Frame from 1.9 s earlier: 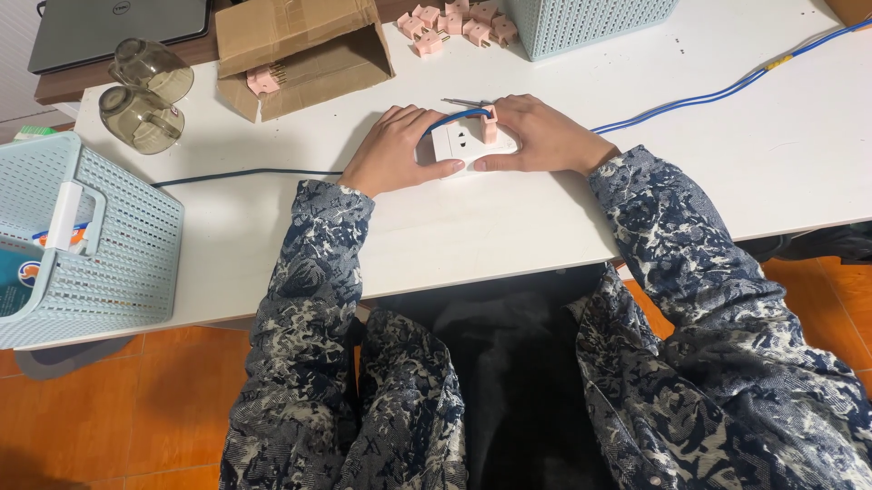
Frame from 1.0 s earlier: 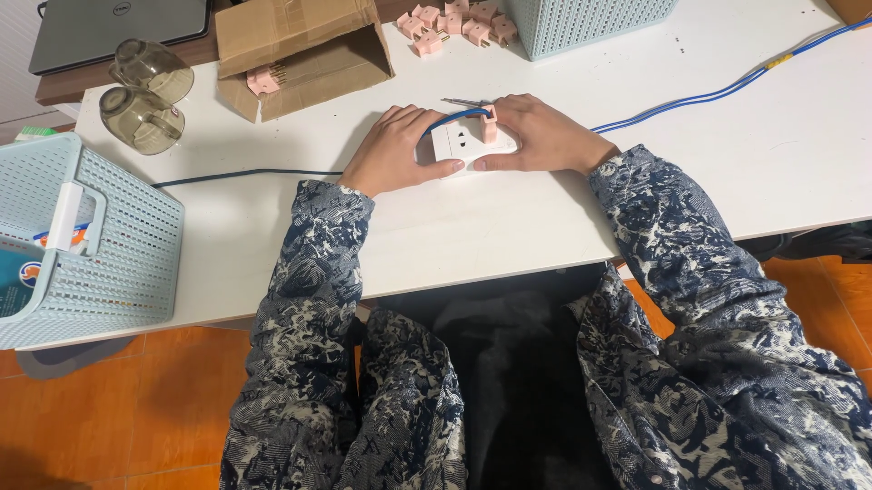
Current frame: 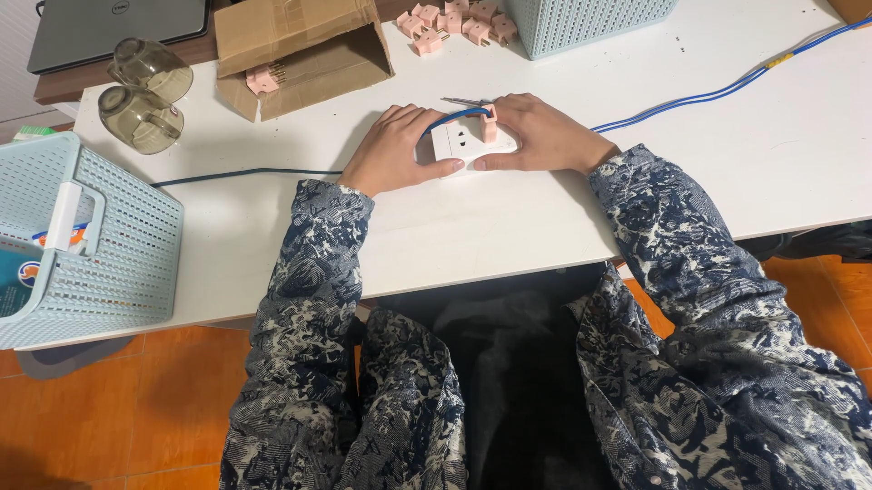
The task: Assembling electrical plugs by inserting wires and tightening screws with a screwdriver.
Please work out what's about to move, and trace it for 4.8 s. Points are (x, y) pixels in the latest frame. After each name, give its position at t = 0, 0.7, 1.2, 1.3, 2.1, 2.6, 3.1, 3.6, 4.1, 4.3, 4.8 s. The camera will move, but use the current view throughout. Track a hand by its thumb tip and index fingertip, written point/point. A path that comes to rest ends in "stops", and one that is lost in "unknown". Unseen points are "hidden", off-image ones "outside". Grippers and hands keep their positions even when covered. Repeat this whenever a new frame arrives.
left hand: (460, 168)/(447, 126) (460, 168)/(447, 125) (460, 168)/(447, 125) (460, 168)/(447, 125) (460, 168)/(447, 127) (460, 168)/(446, 127) (460, 167)/(447, 125) (460, 168)/(447, 126) (462, 173)/(453, 127) (467, 166)/(455, 120) (463, 198)/(456, 140)
right hand: (473, 169)/(484, 134) (472, 170)/(483, 134) (473, 169)/(484, 133) (473, 169)/(485, 133) (473, 170)/(484, 134) (472, 170)/(484, 134) (473, 170)/(484, 133) (473, 169)/(484, 133) (473, 176)/(483, 141) (475, 168)/(486, 136) (479, 200)/(472, 137)

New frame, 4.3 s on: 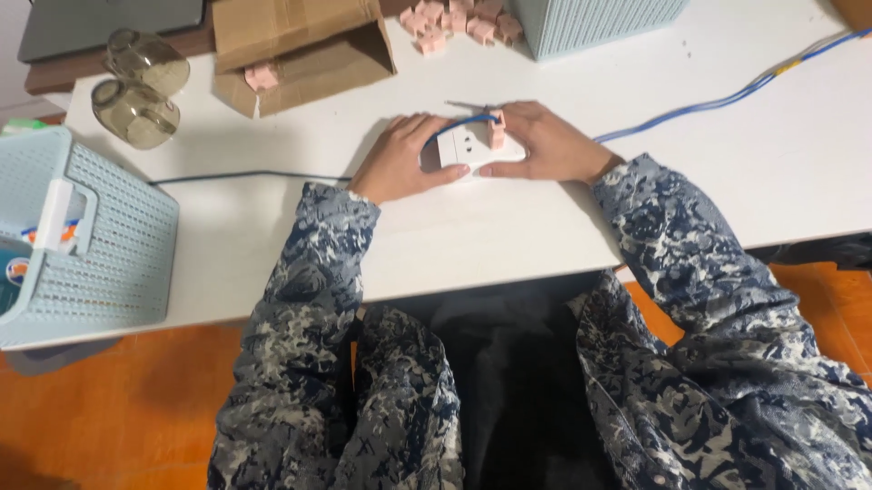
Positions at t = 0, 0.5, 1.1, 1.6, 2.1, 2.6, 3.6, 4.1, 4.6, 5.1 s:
left hand: (467, 175)/(456, 129) (463, 208)/(457, 149) (472, 192)/(463, 135) (470, 172)/(462, 120) (467, 179)/(459, 128) stops
right hand: (475, 177)/(487, 145) (480, 210)/(473, 146) (484, 193)/(478, 134) (481, 170)/(469, 115) (488, 170)/(471, 113) (483, 153)/(471, 124) (483, 149)/(484, 137) stops

